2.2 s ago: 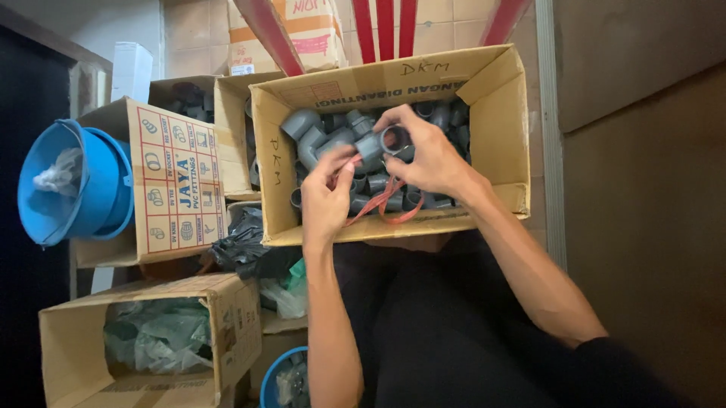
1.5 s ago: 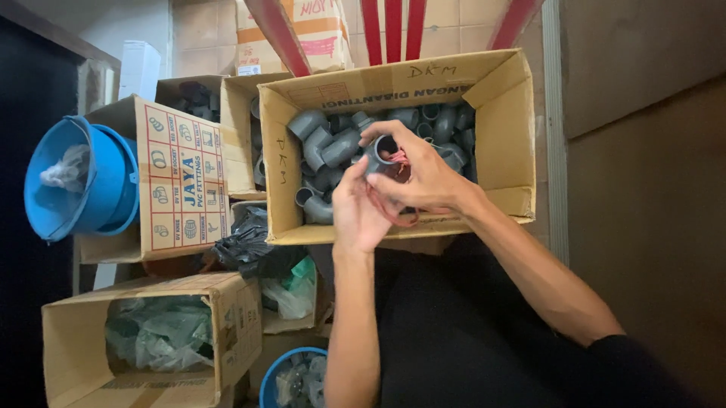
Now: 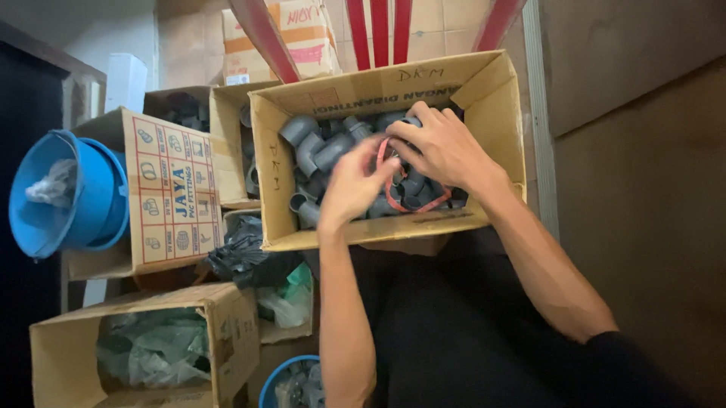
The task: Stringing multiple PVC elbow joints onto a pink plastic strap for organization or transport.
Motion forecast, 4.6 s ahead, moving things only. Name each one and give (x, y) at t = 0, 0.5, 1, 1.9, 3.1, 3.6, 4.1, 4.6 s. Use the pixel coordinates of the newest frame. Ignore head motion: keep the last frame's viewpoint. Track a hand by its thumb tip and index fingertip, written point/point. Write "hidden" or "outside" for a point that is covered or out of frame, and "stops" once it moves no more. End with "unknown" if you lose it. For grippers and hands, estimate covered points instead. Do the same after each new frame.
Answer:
pink plastic strap: (399, 199) (353, 113) (395, 127) (365, 126) (356, 196) (349, 197) (371, 196) (371, 192)
gray PVC elbow: (408, 136) (427, 136) (415, 138) (410, 149) hidden hidden hidden hidden
gray PVC elbow: hidden hidden hidden hidden hidden (357, 110) (368, 117) (368, 123)
left hand: (401, 161)/(396, 141) (292, 111)/(293, 119) (407, 138)/(402, 135) (355, 112)/(369, 120) (294, 160)/(302, 177) (320, 173)/(317, 159) (355, 154)/(353, 149) (349, 167)/(337, 136)
right hand: (393, 141)/(398, 138) (409, 142)/(419, 147) (407, 141)/(412, 137) (407, 165)/(403, 137) (372, 157)/(369, 136) (358, 128)/(358, 99) (368, 133)/(362, 110) (360, 146)/(355, 109)

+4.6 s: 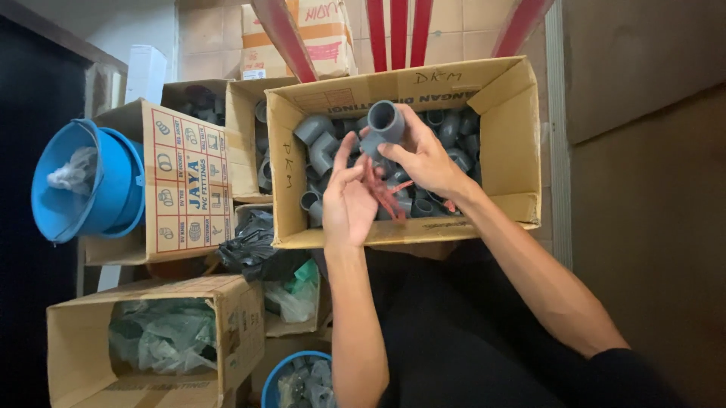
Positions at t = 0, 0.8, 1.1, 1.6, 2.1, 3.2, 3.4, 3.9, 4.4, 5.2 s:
pink plastic strap: (383, 195) (398, 222) (403, 197) (386, 190) (394, 187) (293, 103) (341, 144) (273, 141) (314, 172) (350, 154)
gray PVC elbow: (383, 127) (374, 151) (394, 128) (396, 131) (410, 131) (424, 157) (419, 174) (405, 181) hidden hidden
gray PVC elbow: hidden hidden hidden hidden hidden hidden hidden hidden (370, 169) (392, 91)
left hand: (363, 169)/(352, 138) (356, 156)/(360, 137) (371, 168)/(362, 144) (386, 141)/(378, 138) (395, 130)/(393, 130) (335, 93)/(358, 97) (289, 82)/(306, 73) (304, 146)/(303, 138) (333, 172)/(353, 179) (327, 180)/(334, 177)
right hand: (374, 149)/(371, 112) (363, 161)/(357, 129) (396, 121)/(382, 117) (382, 142)/(377, 130) (394, 143)/(389, 123) (409, 161)/(411, 143) (410, 184)/(408, 176) (412, 198)/(395, 184) (383, 181)/(363, 161) (403, 128)/(391, 84)

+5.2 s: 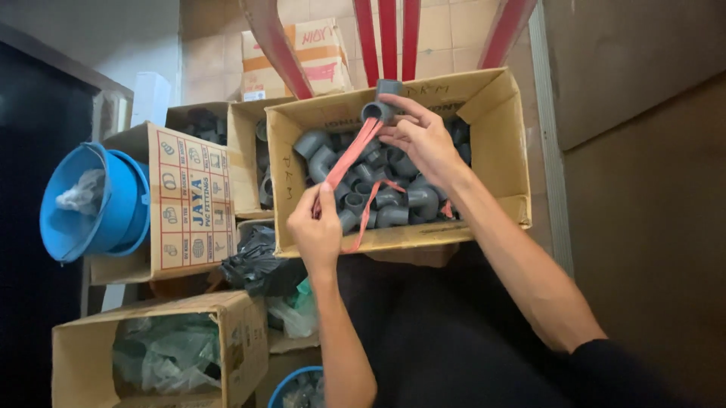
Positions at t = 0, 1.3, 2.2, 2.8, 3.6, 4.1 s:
pink plastic strap: (346, 162) (391, 201) (360, 138) (363, 137) (298, 153) (326, 136)
gray PVC elbow: (383, 102) (356, 124) (399, 160) (403, 160) (394, 187) hidden
left hand: (325, 188)/(332, 184) (360, 151)/(340, 148) (322, 109)/(331, 103) (343, 128)/(358, 141) (329, 169)/(340, 166) (341, 187)/(338, 169)
right hand: (395, 136)/(382, 96) (362, 145)/(372, 125) (386, 166)/(394, 168) (385, 166)/(395, 160) (385, 202)/(391, 174) (349, 178)/(341, 156)

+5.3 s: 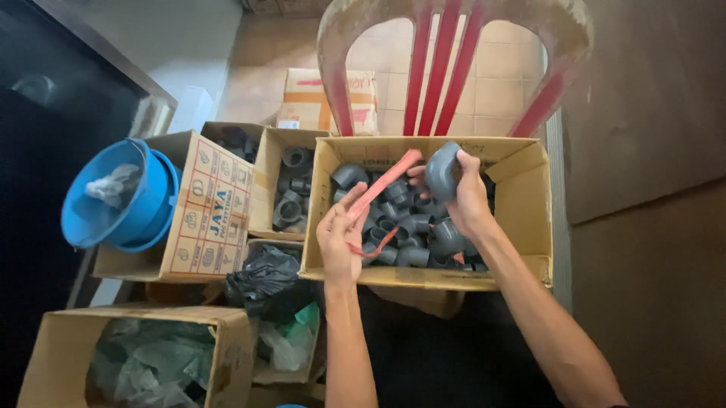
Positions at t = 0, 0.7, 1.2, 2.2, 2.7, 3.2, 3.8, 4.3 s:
pink plastic strap: (380, 185) (396, 206) (375, 219) (379, 219) (406, 221) (409, 198) (440, 177) (425, 178)
gray PVC elbow: (444, 170) (431, 158) (408, 183) (390, 198) (420, 185) (420, 194) (431, 208) (433, 207)
left hand: (354, 215)/(355, 224) (393, 211)/(385, 201) (387, 200)/(383, 191) (370, 204)/(364, 189) (414, 219)/(405, 195) (405, 192)/(406, 190) (397, 158)/(407, 157) (436, 210)/(416, 214)
right hand: (460, 150)/(433, 168) (433, 158)/(436, 153) (399, 184)/(424, 169) (383, 206)/(376, 187) (412, 174)/(409, 163) (412, 204)/(412, 192) (403, 210)/(413, 204) (418, 214)/(409, 201)

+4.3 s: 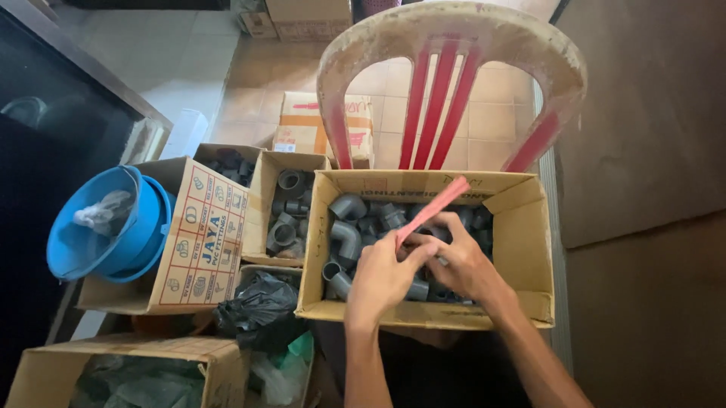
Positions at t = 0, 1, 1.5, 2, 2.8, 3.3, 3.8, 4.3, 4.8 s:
pink plastic strap: (425, 213) (420, 218) (367, 216) (328, 217) (345, 205) (393, 215) (421, 225) (406, 240) (415, 282)
gray PVC elbow: (347, 206) (347, 206) (347, 206) (347, 206) (371, 203) (440, 190) (466, 185) (415, 209) (420, 227)
left hand: (436, 247)/(416, 248) (431, 223)/(436, 231) (393, 234)/(401, 235) (358, 245)/(352, 229) (361, 244)/(360, 226) (399, 244)/(409, 234) (400, 258)/(407, 259) (409, 247)/(413, 244) (389, 240)/(377, 226)
right hand: (418, 249)/(409, 236) (417, 265)/(422, 234) (440, 249)/(438, 252) (402, 290)/(399, 286) (372, 215)/(373, 187) (453, 176)/(436, 181) (479, 173)/(455, 175) (417, 196)/(409, 187) (402, 230)/(400, 205)

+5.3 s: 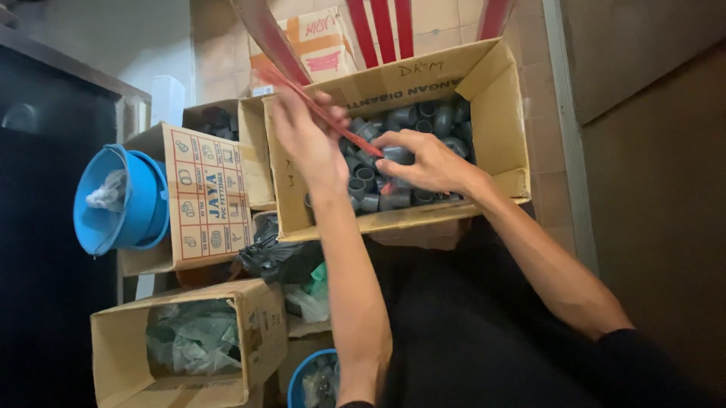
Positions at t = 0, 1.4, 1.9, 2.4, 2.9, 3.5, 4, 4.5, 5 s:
pink plastic strap: (340, 127) (297, 157) (328, 158) (354, 192) (321, 150) (326, 175) (334, 195) (331, 159) (363, 180)
gray PVC elbow: hidden (318, 155) (359, 112) (341, 127) (340, 127) (348, 115) (335, 133) (334, 149) (351, 135)
left hand: (282, 88)/(300, 86) (301, 176)/(323, 171) (318, 182)/(318, 171) (331, 156)/(327, 153) (328, 163)/(302, 160) (326, 192)/(319, 161) (323, 176)/(309, 147) (319, 180)/(311, 131) (344, 171)/(347, 152)
right hand: (378, 163)/(373, 151) (315, 170)/(327, 152) (366, 104)/(364, 112) (341, 137)/(346, 119) (340, 143)/(339, 102) (349, 128)/(351, 96) (337, 148)/(330, 110) (343, 161)/(316, 129) (344, 124)/(332, 122)

